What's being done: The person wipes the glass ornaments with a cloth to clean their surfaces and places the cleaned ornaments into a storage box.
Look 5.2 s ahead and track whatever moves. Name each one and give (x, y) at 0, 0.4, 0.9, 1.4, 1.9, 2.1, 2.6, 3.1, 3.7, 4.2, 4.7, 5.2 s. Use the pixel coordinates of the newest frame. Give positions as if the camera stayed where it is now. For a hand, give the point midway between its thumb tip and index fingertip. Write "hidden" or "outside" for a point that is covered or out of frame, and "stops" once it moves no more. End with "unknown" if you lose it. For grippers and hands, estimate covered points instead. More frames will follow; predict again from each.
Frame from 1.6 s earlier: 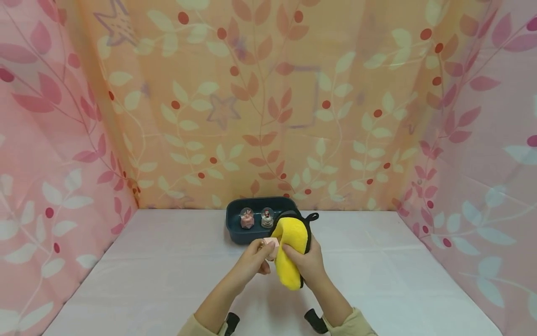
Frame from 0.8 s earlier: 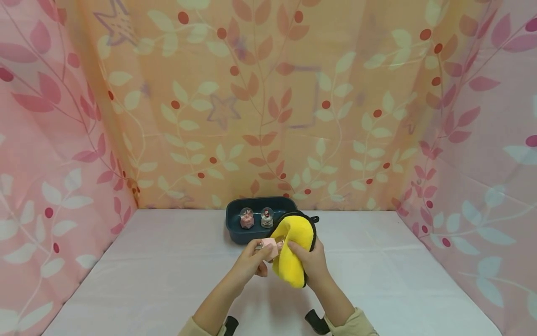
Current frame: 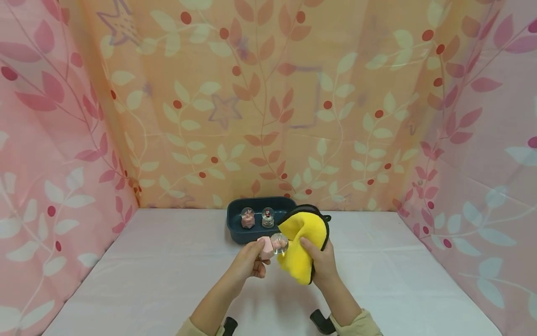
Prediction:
yellow cloth with black trim: (301, 244) (290, 251) (295, 248) (296, 249) (302, 245) (300, 246) (291, 251) (293, 250) (301, 245) (291, 250) stops
left hand: (267, 247) (268, 249) (275, 248) (271, 247) (267, 249) (268, 248) (271, 253) (273, 251) (269, 250) (272, 254) (274, 255) (268, 243)
right hand: (302, 237) (283, 249) (292, 242) (295, 239) (304, 237) (296, 244) (288, 247) (290, 241) (303, 235) (286, 243) (291, 241) (294, 239)

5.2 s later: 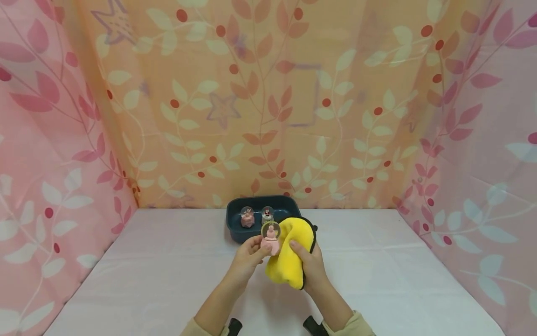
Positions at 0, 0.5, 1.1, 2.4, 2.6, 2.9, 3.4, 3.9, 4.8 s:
glass globe ornament with pink base: (270, 239) (271, 248) (265, 248) (267, 247) (268, 248) (266, 249) (266, 249) (270, 251) (270, 245)
right hand: (294, 238) (282, 246) (289, 244) (281, 245) (288, 241) (299, 231) (277, 244) (282, 243) (293, 236)

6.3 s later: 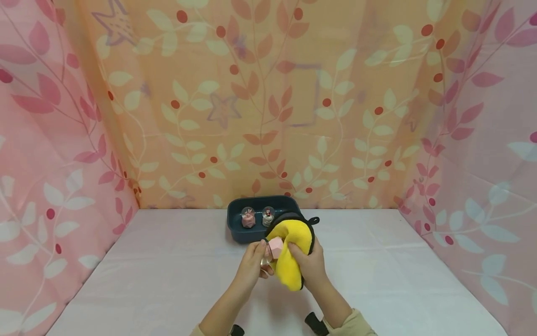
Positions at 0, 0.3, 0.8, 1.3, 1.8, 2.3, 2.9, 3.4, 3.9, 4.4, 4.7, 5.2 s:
glass globe ornament with pink base: (271, 250) (269, 246) (267, 248) (267, 244) (270, 242) (268, 236) (268, 240) (267, 242) (271, 242) (279, 219) (284, 215) (287, 217)
yellow cloth with black trim: (292, 250) (296, 245) (284, 251) (286, 247) (289, 244) (292, 238) (286, 241) (285, 244) (292, 243) (325, 246) (329, 253) (331, 258)
left hand: (265, 245) (264, 243) (268, 243) (266, 239) (263, 237) (265, 231) (264, 234) (266, 233) (272, 234) (278, 211) (286, 209) (290, 214)
right hand: (292, 240) (296, 234) (278, 240) (281, 239) (287, 234) (290, 227) (282, 231) (281, 233) (290, 233) (327, 234) (332, 241) (334, 245)

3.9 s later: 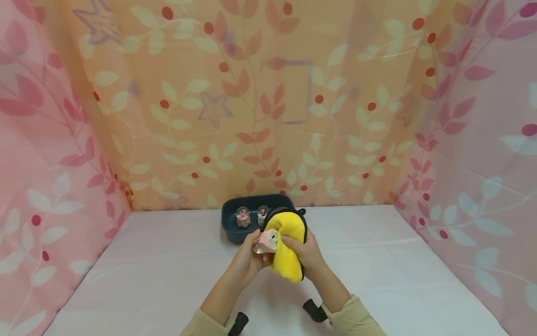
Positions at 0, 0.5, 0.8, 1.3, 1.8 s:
glass globe ornament with pink base: (265, 243) (274, 218) (279, 214) stops
yellow cloth with black trim: (286, 243) (319, 245) (324, 252) (327, 257) (324, 258)
left hand: (266, 234) (272, 210) (281, 208) (285, 213) (282, 209)
right hand: (284, 233) (321, 233) (326, 240) (329, 244) (321, 246)

